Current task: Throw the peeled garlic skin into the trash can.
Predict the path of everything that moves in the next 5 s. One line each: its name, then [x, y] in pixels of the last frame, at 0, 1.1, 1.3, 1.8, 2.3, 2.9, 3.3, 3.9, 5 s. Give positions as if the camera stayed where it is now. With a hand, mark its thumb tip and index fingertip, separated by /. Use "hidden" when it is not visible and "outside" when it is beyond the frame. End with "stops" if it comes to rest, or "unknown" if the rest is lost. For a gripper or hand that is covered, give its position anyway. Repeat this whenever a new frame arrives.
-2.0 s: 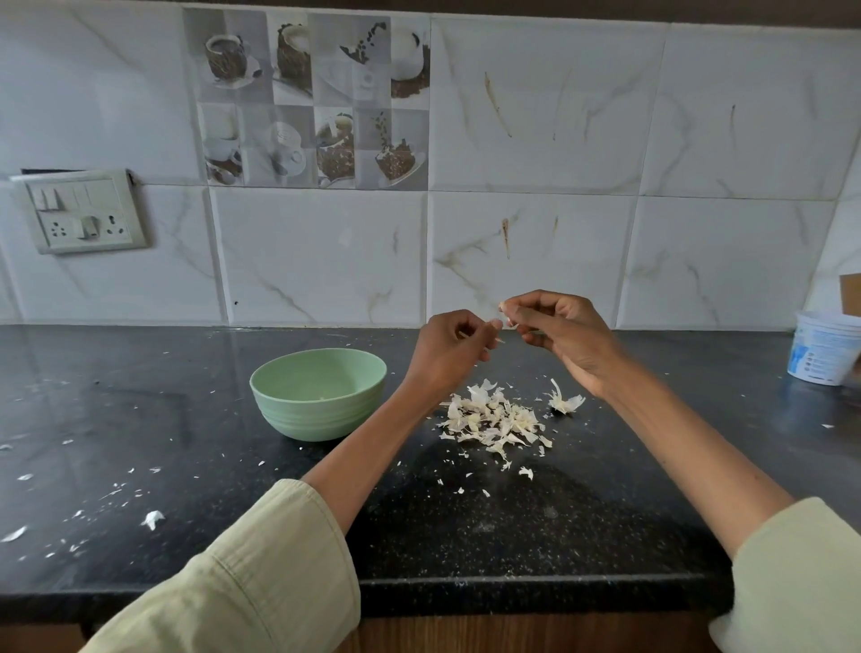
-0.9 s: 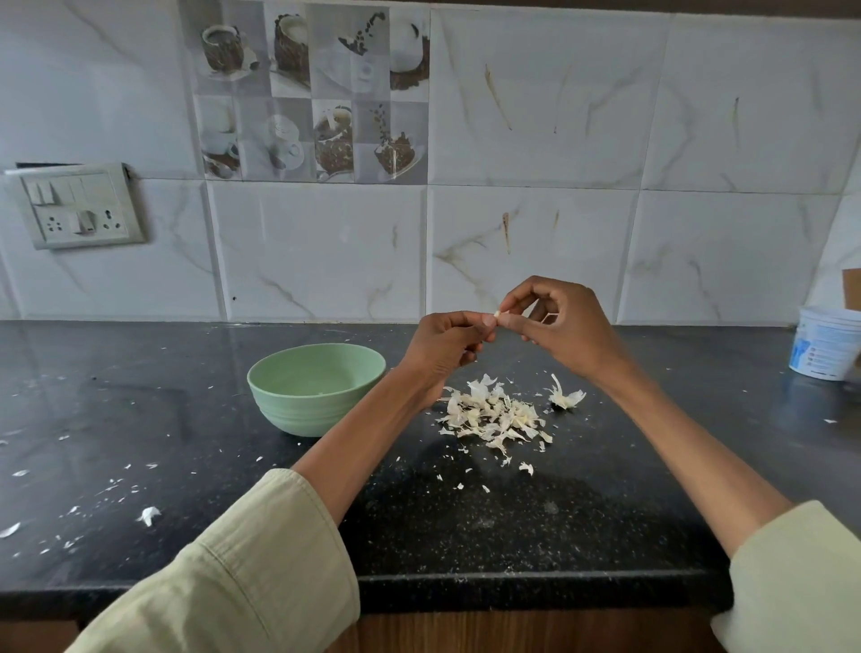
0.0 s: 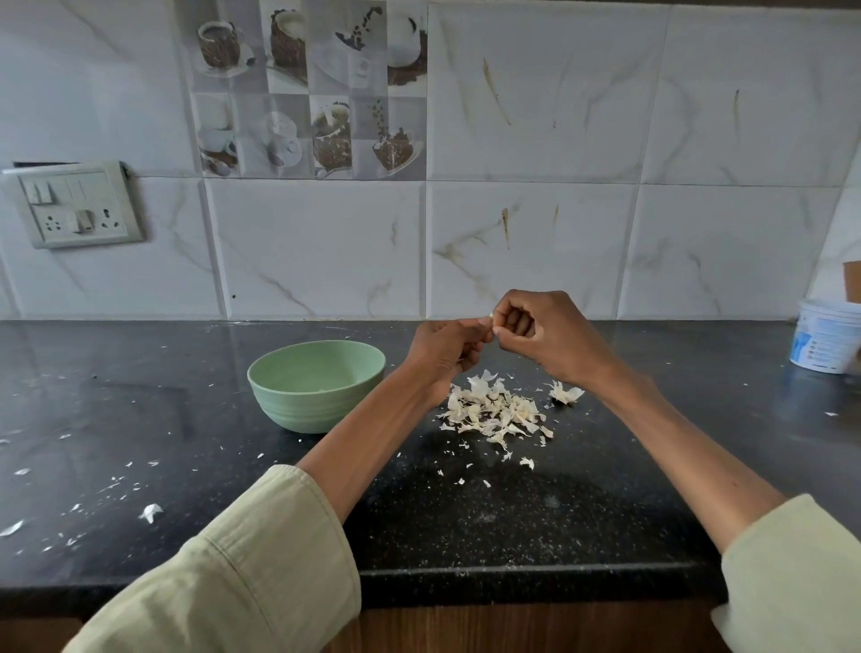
small garlic clove: [491, 320] [495, 324] [498, 319] [502, 314] [507, 313] [504, 315] [503, 316] [505, 320] [497, 308]
left hand: [490, 325]/[490, 331] [489, 324]/[484, 331] [490, 321]/[487, 325] [490, 319]/[492, 321] [492, 338]/[495, 350] [497, 321]/[496, 318] [497, 320]/[495, 324] [500, 319]/[500, 320] [494, 308]/[495, 302]
right hand: [499, 336]/[500, 336] [503, 321]/[505, 330] [505, 315]/[508, 324] [510, 315]/[505, 323] [515, 318]/[511, 311] [512, 314]/[510, 320] [508, 321]/[510, 319] [501, 328]/[511, 329] [505, 308]/[506, 307]

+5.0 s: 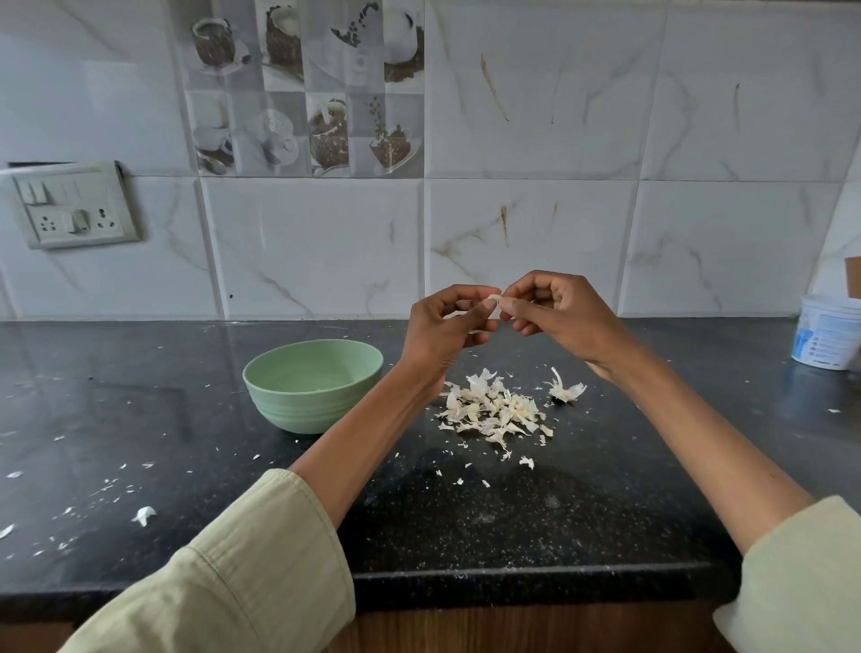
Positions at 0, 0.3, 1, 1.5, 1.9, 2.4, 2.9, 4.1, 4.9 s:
left hand: [492, 306]/[493, 300] [495, 302]/[496, 303] [494, 305]/[493, 309] [496, 308]/[495, 308] [496, 307]/[495, 308] [494, 308]/[494, 305] [493, 305]/[492, 306] [495, 308]/[497, 315] [460, 298]/[465, 302]
right hand: [503, 305]/[504, 304] [502, 305]/[512, 306] [502, 313]/[508, 306] [504, 316]/[512, 310] [506, 315]/[512, 310] [504, 307]/[510, 293] [502, 307]/[509, 302] [498, 318]/[507, 314] [508, 342]/[515, 328]

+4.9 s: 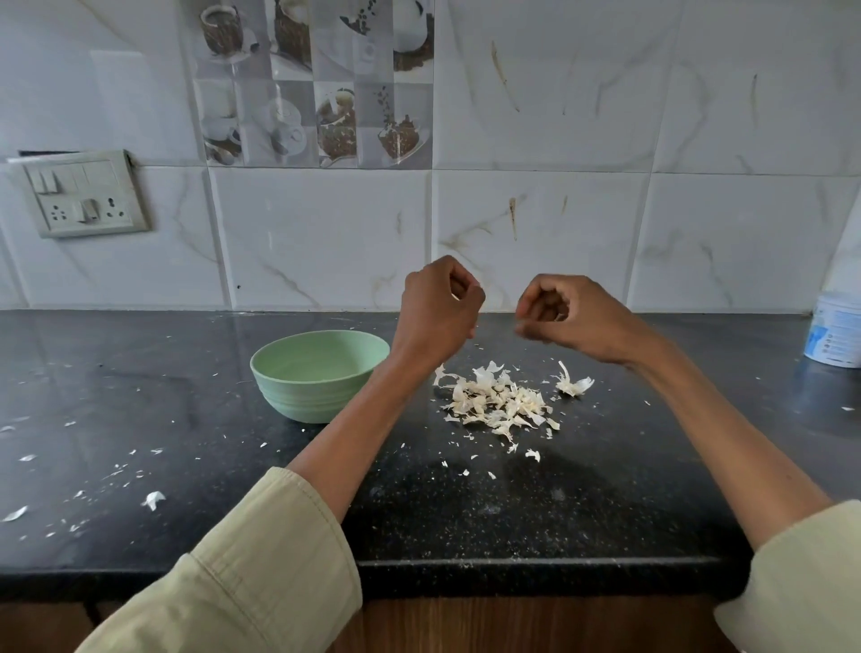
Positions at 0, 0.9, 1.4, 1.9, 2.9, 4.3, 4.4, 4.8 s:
small garlic clove: hidden [499, 387] [492, 371] [508, 337] [519, 367] [503, 302] stops
left hand: [468, 290]/[473, 294] [384, 322]/[390, 323] [478, 348]/[494, 359] [502, 339]/[495, 341] [506, 331]/[503, 359] [504, 305]/[498, 302] [502, 304]/[498, 302] [496, 302]/[491, 301]
right hand: [516, 335]/[523, 321] [498, 389]/[497, 383] [493, 379]/[500, 370] [510, 334]/[518, 356] [522, 375]/[523, 369] [508, 311]/[509, 303] stops

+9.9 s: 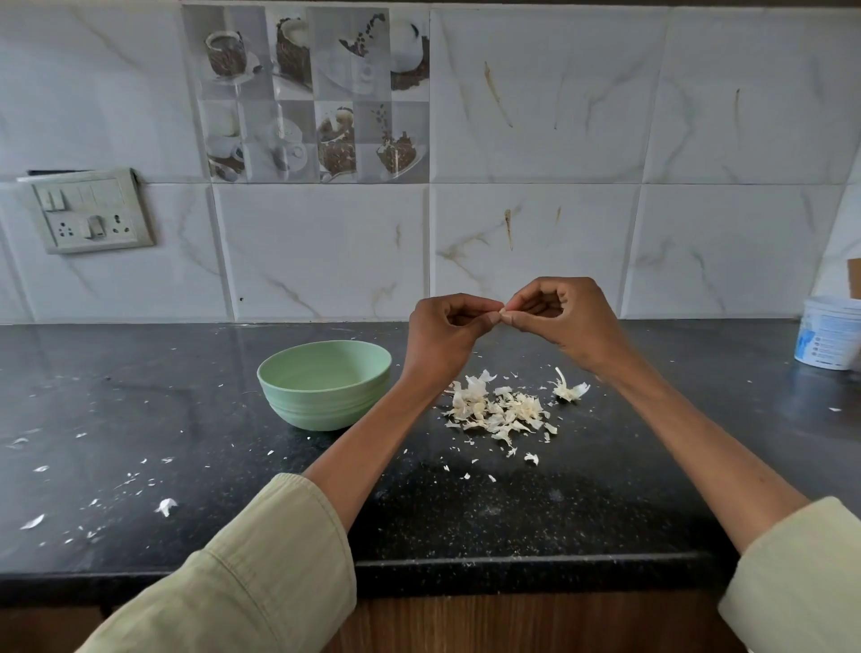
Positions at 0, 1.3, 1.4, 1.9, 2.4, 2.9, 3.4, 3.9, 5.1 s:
small garlic clove: [500, 314] [497, 316] [496, 319] [488, 326] [481, 332] [475, 342] [485, 338] hidden hidden
left hand: [496, 317]/[494, 310] [487, 309]/[495, 331] [481, 304]/[485, 326] [481, 310]/[475, 351] [444, 336]/[479, 332] [435, 285]/[518, 326] [454, 275]/[522, 336] [466, 275]/[535, 328] [468, 280]/[546, 335]
right hand: [504, 320]/[511, 311] [500, 311]/[503, 323] [508, 317]/[504, 320] [498, 343]/[494, 328] [480, 334]/[489, 328] [474, 345]/[482, 338] [489, 340]/[494, 337] [495, 341]/[497, 343] [494, 342]/[511, 356]

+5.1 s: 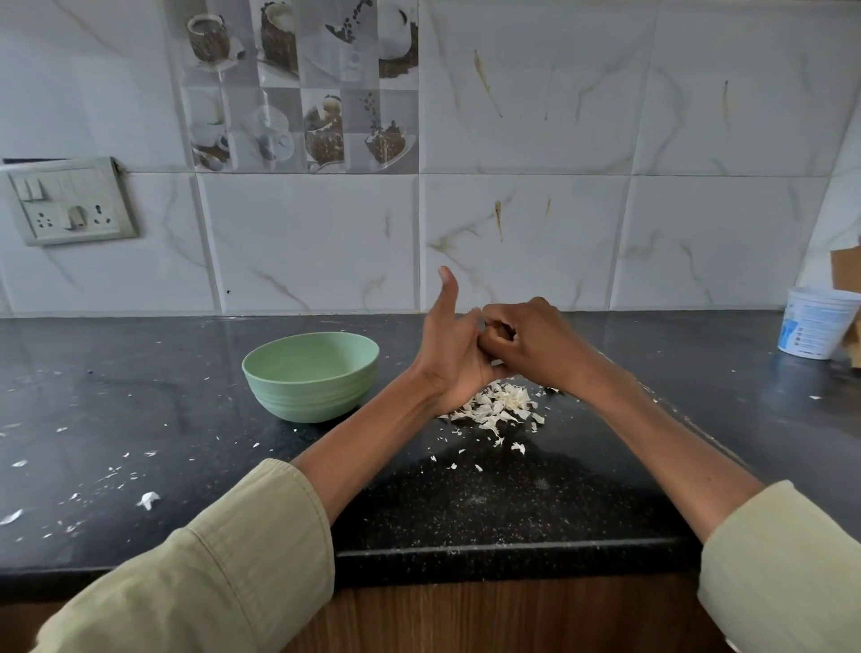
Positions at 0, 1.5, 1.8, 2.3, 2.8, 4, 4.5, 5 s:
small garlic clove: hidden [469, 310] [465, 298] [343, 313] [324, 321] [331, 316] hidden hidden
left hand: [456, 270]/[534, 325] [411, 269]/[469, 294] [414, 257]/[467, 279] [323, 309]/[334, 308] [323, 327]/[313, 323] [319, 297]/[316, 302] [498, 370]/[512, 376] [465, 337]/[478, 325]
right hand: [483, 332]/[499, 347] [477, 317]/[475, 307] [473, 300]/[466, 299] [346, 316]/[353, 320] [327, 321]/[334, 321] [334, 318]/[349, 316] [522, 296]/[520, 313] [498, 369]/[492, 365]

